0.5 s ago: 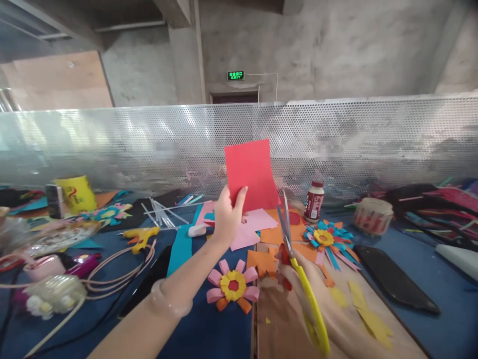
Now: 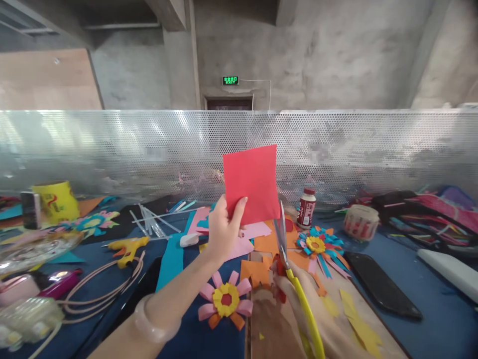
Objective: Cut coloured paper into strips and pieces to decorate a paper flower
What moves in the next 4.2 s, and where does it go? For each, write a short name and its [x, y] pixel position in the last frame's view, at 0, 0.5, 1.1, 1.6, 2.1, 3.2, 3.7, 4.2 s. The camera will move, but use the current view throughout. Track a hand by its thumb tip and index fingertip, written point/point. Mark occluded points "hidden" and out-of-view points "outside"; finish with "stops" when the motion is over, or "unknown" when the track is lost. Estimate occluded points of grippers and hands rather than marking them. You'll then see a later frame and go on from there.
red paper sheet: [252, 184] [259, 193] [262, 195] [263, 196] stops
left hand: [245, 198]/[242, 197] [252, 207]/[248, 206] [255, 211]/[251, 210] [256, 213]/[252, 212] stops

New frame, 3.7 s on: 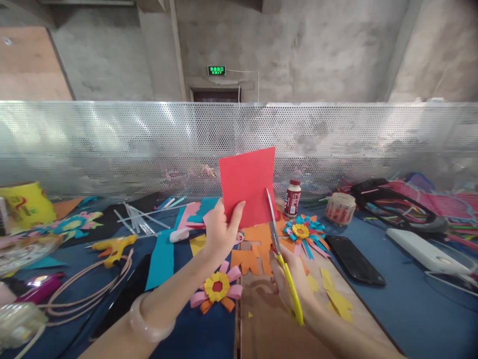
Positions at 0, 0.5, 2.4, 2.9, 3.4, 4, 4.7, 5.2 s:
red paper sheet: [249, 187] [249, 190] [253, 193] [252, 194] [250, 194] [222, 169] [244, 184] [242, 182]
yellow and red handled scissors: [279, 254] [276, 254] hidden [279, 254] [277, 254] [268, 260] [273, 256] [273, 258]
left hand: [243, 204]/[239, 203] [243, 205]/[239, 203] [248, 210]/[244, 208] [248, 209]/[244, 207] [245, 208]/[242, 203] [220, 182]/[219, 179] [239, 194]/[237, 193] [239, 194]/[238, 194]

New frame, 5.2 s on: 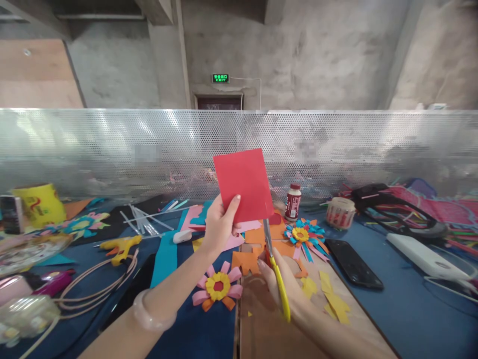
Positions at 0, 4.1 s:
red paper sheet: [243, 185] [242, 198]
yellow and red handled scissors: [272, 258] [317, 261]
left hand: [240, 197]/[239, 196] [226, 195]/[230, 200]
right hand: [259, 261]/[262, 265] [313, 275]/[310, 276]

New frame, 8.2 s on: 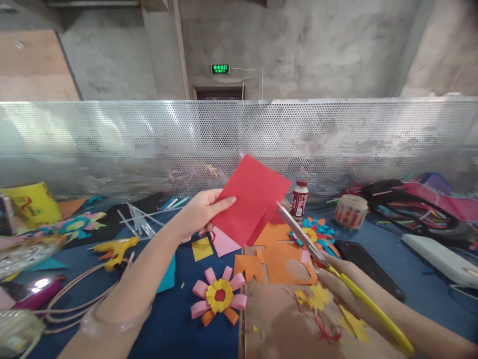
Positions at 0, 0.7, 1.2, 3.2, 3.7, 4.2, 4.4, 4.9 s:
red paper sheet: [250, 200] [253, 198] [246, 223] [278, 257] [320, 230] [224, 163] [217, 167] [228, 175]
yellow and red handled scissors: [329, 265] [304, 199] [296, 210] hidden hidden [269, 218] [264, 233] [257, 242]
left hand: [237, 199]/[239, 200] [240, 198]/[243, 201] [242, 220]/[246, 216] [268, 214]/[280, 210] [299, 198]/[308, 195] [212, 152]/[210, 153] [203, 156]/[202, 155] [223, 164]/[222, 166]
right hand: [314, 262]/[321, 279] [274, 208]/[284, 210] [268, 221]/[276, 223] unknown

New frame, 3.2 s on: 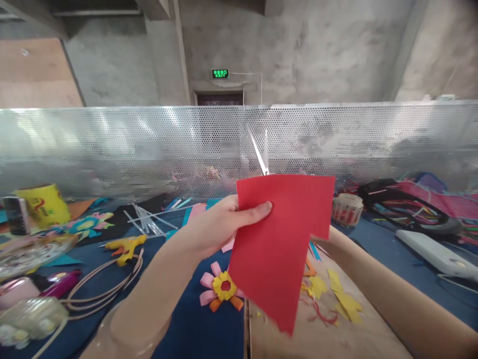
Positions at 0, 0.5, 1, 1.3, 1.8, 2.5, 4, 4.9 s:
red paper sheet: [278, 239] [312, 216] [230, 164] [223, 167] [233, 175] [239, 178] [242, 181] [243, 183]
yellow and red handled scissors: hidden hidden [270, 213] [265, 227] [259, 234] stops
left hand: [269, 205]/[279, 202] [294, 190]/[302, 189] [219, 154]/[217, 155] [211, 158]/[210, 157] [229, 165]/[227, 167] [236, 169]/[233, 171] [239, 171]/[236, 171] [241, 173]/[237, 173]

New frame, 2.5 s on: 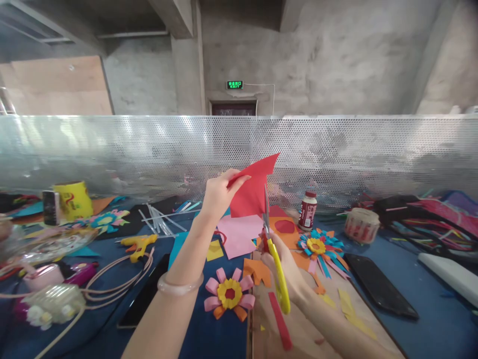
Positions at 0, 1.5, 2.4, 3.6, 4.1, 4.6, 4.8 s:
right hand: [261, 254]/[259, 241] [257, 250]/[258, 244] [259, 247]/[258, 248] [263, 253]/[272, 261] [257, 247]/[262, 258] unknown

